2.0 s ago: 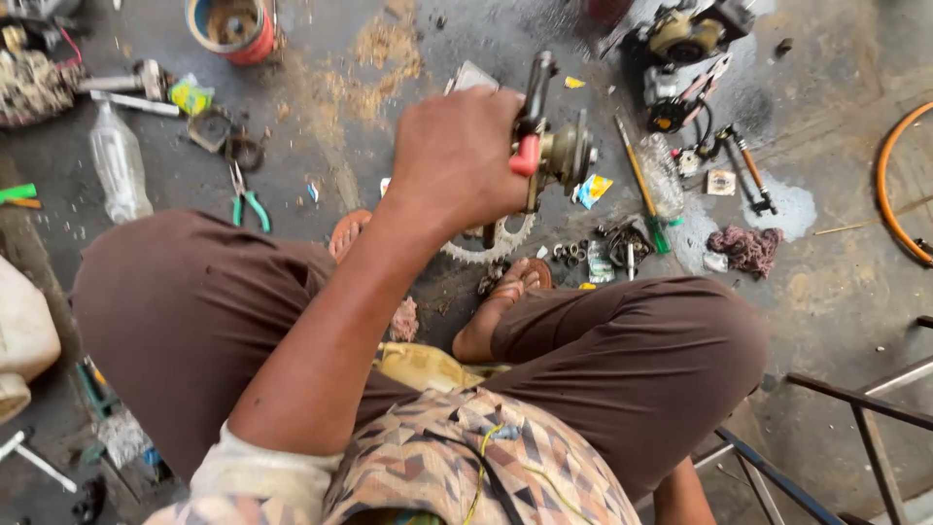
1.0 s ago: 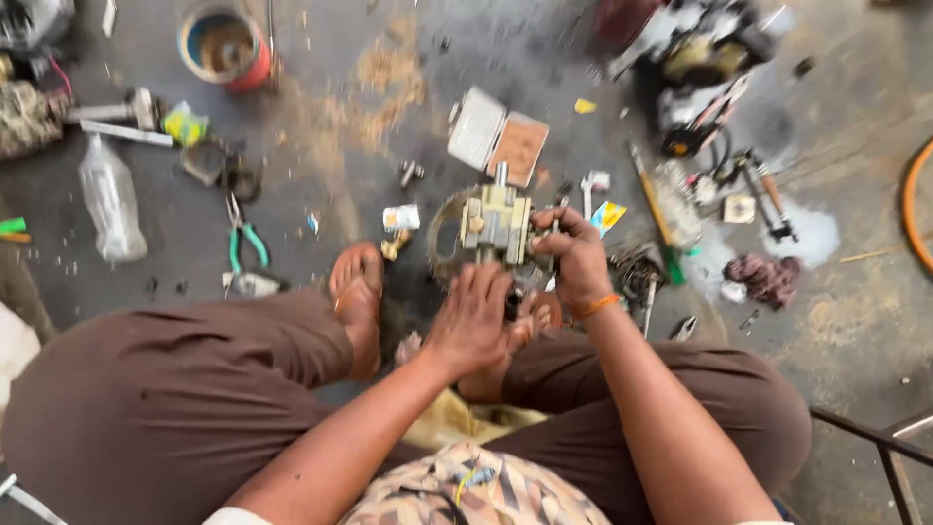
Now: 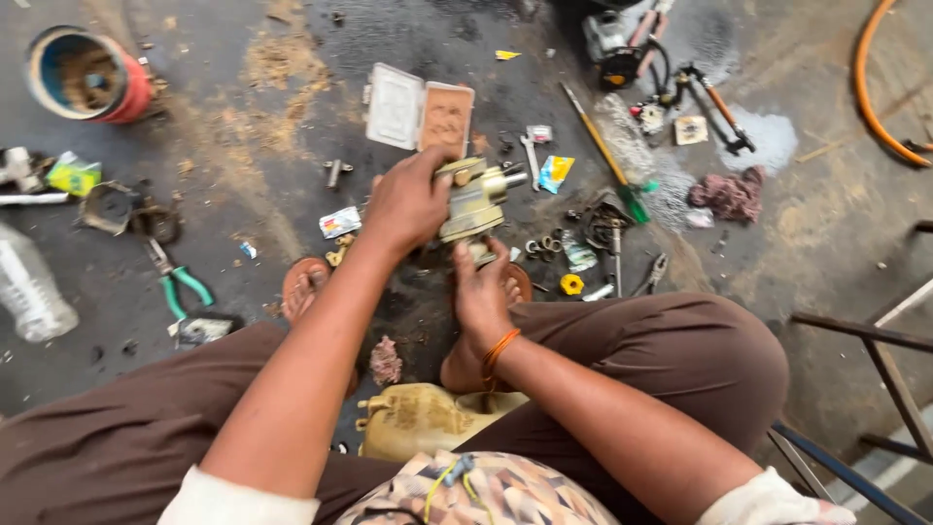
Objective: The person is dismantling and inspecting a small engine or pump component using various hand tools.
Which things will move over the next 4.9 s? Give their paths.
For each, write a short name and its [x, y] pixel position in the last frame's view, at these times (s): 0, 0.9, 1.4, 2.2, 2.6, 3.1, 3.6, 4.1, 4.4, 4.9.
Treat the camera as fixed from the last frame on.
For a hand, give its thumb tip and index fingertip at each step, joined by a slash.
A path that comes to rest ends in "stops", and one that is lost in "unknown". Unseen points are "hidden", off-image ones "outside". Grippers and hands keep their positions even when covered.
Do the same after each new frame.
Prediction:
metal pump assembly with black hoses and red elbow: [469, 201] [422, 212] [430, 230] [447, 212] [451, 228] [451, 228] [451, 228] [451, 228] [451, 228] [439, 214]
brass tee fitting: [340, 252] [340, 252] [340, 252] [340, 252] [340, 252] [340, 252] [339, 239] [493, 122] [629, 133] [585, 176]
left hand: [441, 178]/[440, 154] [374, 182]/[355, 181] [346, 185]/[359, 202] [359, 157]/[352, 170] [195, 145]/[196, 113] [297, 177]/[290, 183] [350, 253]/[326, 239] [481, 121]/[472, 122] [562, 158]/[556, 137] [512, 187]/[507, 194]
right hand: [454, 251]/[490, 239] [421, 258]/[444, 249] [429, 275]/[432, 258] [449, 259]/[452, 246] [508, 210]/[523, 215] [549, 170]/[551, 156] [519, 159]/[528, 138] [556, 138]/[553, 99] [604, 136]/[598, 114] [576, 169]/[576, 153]

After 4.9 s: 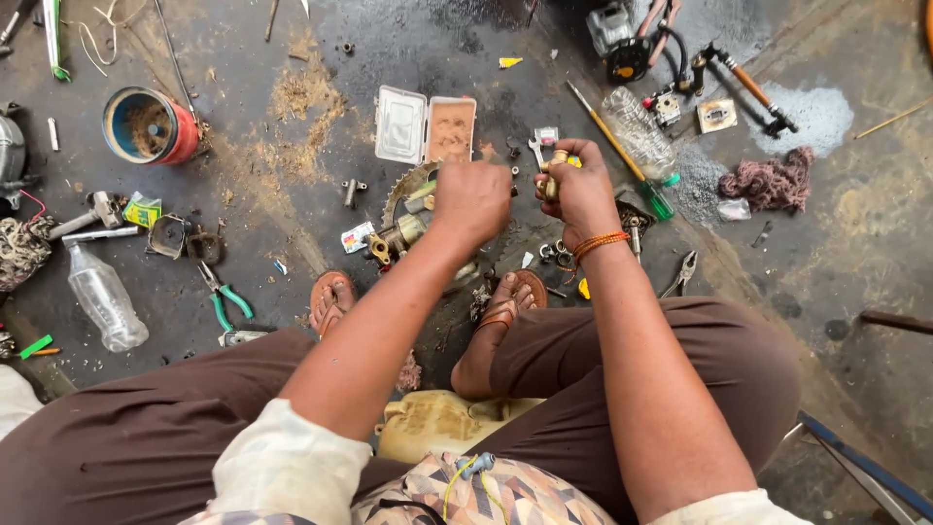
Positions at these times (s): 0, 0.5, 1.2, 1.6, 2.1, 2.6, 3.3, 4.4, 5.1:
metal pump assembly with black hoses and red elbow: [420, 222] [389, 244] [355, 232] [372, 241] [361, 241] [369, 244] [367, 234] [409, 230] [436, 220]
brass tee fitting: [553, 172] [498, 196] [429, 226] [425, 209] [630, 101] hidden hidden [584, 211] [562, 207]
left hand: [493, 188]/[492, 195] [415, 182]/[407, 175] [353, 153]/[347, 156] [404, 161]/[402, 156] [469, 214]/[461, 211] [459, 209]/[458, 211] [453, 209]/[452, 206] [505, 202]/[489, 194] [527, 210]/[519, 196]
right hand: [555, 163]/[557, 146] [468, 227]/[460, 200] [417, 250]/[409, 223] [416, 227]/[413, 185] [644, 63]/[650, 58] unknown

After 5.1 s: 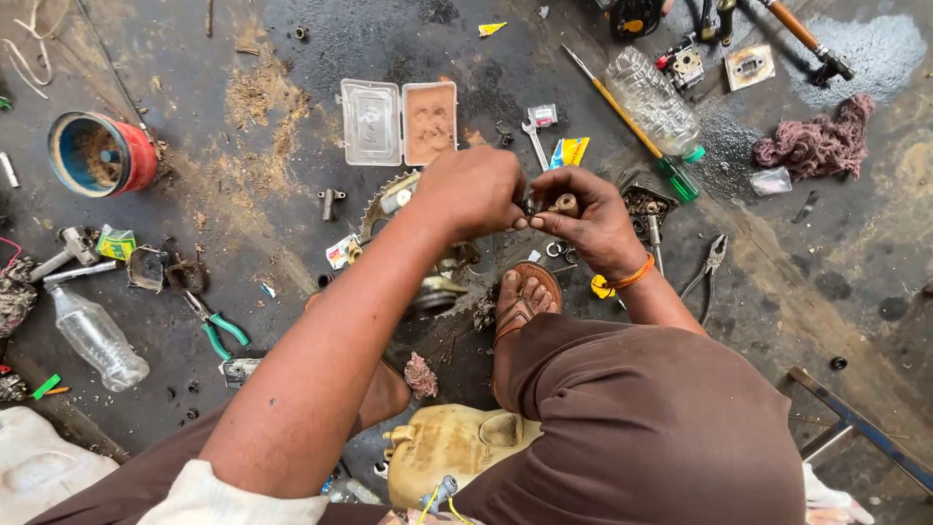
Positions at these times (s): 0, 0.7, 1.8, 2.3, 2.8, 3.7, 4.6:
metal pump assembly with black hoses and red elbow: [415, 241] [399, 233] [400, 233] [399, 232] [399, 235] [396, 242] [424, 268]
brass tee fitting: [564, 204] [536, 209] [541, 195] [544, 188] [532, 193] [514, 190] [521, 217]
left hand: [517, 220]/[507, 202] [508, 222]/[490, 185] [503, 223]/[497, 197] [499, 217]/[499, 199] [488, 213]/[483, 208] [498, 215]/[487, 211] [394, 267]/[346, 225]
right hand: [534, 220]/[538, 195] [511, 226]/[504, 199] [539, 224]/[527, 186] [544, 212]/[526, 185] [529, 217]/[521, 189] [516, 202]/[516, 199] [538, 228]/[503, 193]

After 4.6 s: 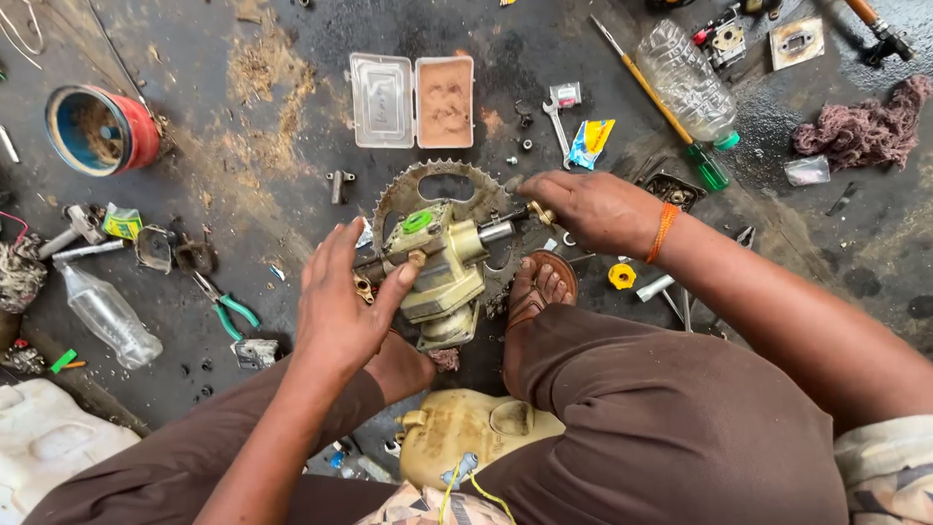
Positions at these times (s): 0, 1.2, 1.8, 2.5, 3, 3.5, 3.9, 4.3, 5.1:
metal pump assembly with black hoses and red elbow: [434, 265] [440, 238] [438, 236] [437, 231] [423, 221] [397, 223] [397, 223] [416, 228] [427, 206]
brass tee fitting: [541, 214] [517, 166] [535, 217] [527, 214] [525, 210] [507, 199] [507, 199] [528, 209] [549, 209]
left hand: [402, 267]/[350, 219] [379, 206]/[383, 232] [377, 204]/[385, 232] [375, 196]/[385, 222] [349, 182]/[366, 200] [366, 202]/[319, 166] [350, 236]/[320, 189] [397, 292]/[339, 204] [358, 192]/[357, 229]
right hand: [556, 221]/[520, 183] [529, 183]/[530, 161] [542, 235]/[529, 214] [537, 222]/[540, 216] [546, 231]/[548, 165] [577, 186]/[571, 161] [523, 210]/[500, 145] [709, 231]/[658, 203] [829, 473]/[871, 355]

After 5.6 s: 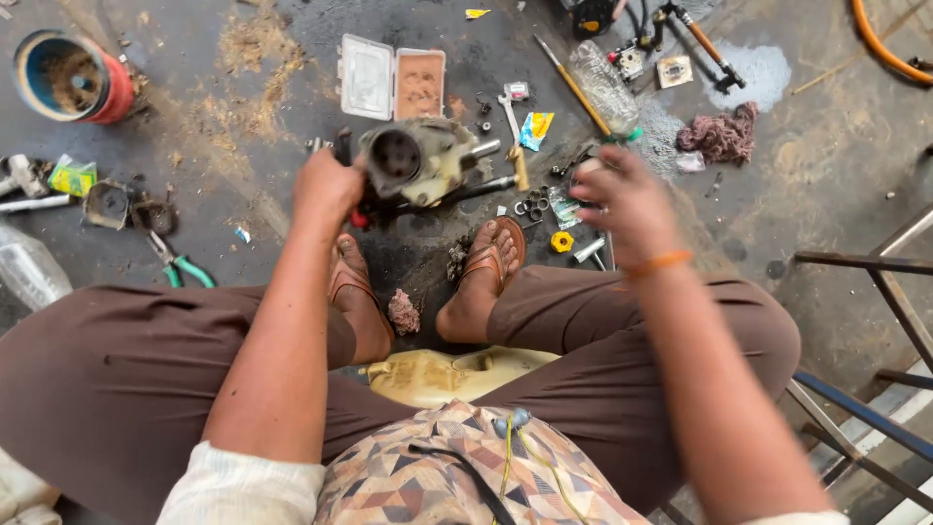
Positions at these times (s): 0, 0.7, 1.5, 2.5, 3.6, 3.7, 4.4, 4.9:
metal pump assembly with black hoses and red elbow: [415, 163] [416, 170] [388, 183] [402, 181] [397, 183] [397, 183] [393, 183] [406, 177]
brass tee fitting: [519, 166] [514, 141] [522, 165] [512, 158] [512, 160] [513, 160] [509, 165] [519, 159]
left hand: [370, 154]/[345, 182] [364, 174]/[369, 193] [547, 121]/[541, 101] [512, 203]/[500, 162] [512, 182]/[499, 167] [511, 179]/[498, 167] [512, 179]/[511, 166] [517, 179]/[516, 167]
right hand: [586, 174]/[593, 155] [505, 196]/[512, 168] [518, 180]/[529, 158] [540, 161]/[525, 172] [535, 166]/[524, 173] [535, 166]/[524, 173] [620, 128]/[611, 125] [778, 303]/[742, 290]

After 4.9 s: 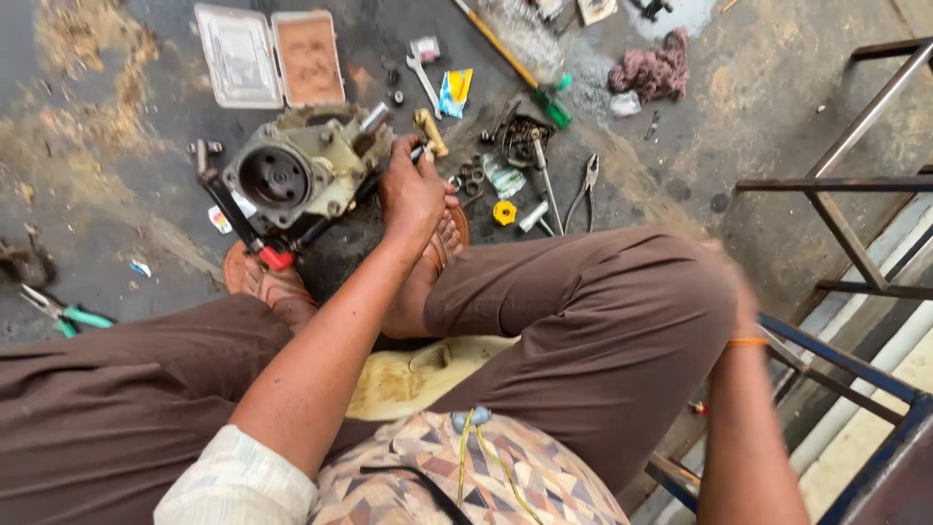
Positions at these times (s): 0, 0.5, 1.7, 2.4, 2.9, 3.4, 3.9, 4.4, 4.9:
metal pump assembly with black hoses and red elbow: [303, 172] [290, 178] [268, 189] [289, 183] [297, 174] [301, 171] stops
brass tee fitting: [430, 131] [418, 135] [397, 142] [407, 143] [406, 136] stops
long yellow screwdriver with green handle: [510, 58] [510, 58] [463, 10] [370, 267] [304, 282] [272, 324] [334, 313] [307, 318] [292, 323]
small metal hose clamp: [418, 150] [406, 155] [386, 161] [396, 164] [399, 156] stops
left hand: [428, 155]/[426, 142] [419, 157]/[410, 142] [396, 165]/[390, 153] [412, 162]/[404, 153] [418, 157]/[407, 144] [419, 159]/[413, 145] stops
right hand: [705, 241]/[671, 233] [582, 223]/[578, 216] [539, 107]/[534, 83] [565, 297]/[583, 280] [547, 296]/[562, 280] [545, 298]/[560, 282] [545, 294]/[564, 291] [539, 295]/[564, 292] [534, 300]/[566, 292]

